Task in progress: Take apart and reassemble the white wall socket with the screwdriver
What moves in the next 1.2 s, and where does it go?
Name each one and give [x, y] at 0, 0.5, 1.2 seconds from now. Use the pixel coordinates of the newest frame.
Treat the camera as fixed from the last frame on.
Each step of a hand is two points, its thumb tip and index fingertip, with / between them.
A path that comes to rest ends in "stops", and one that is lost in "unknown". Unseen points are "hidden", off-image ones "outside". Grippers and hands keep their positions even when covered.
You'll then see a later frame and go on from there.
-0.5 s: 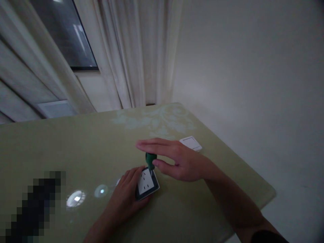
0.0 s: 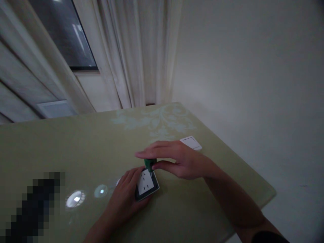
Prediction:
right hand: [152, 167]/[135, 158] [153, 165]/[135, 157] [150, 167]/[144, 157]

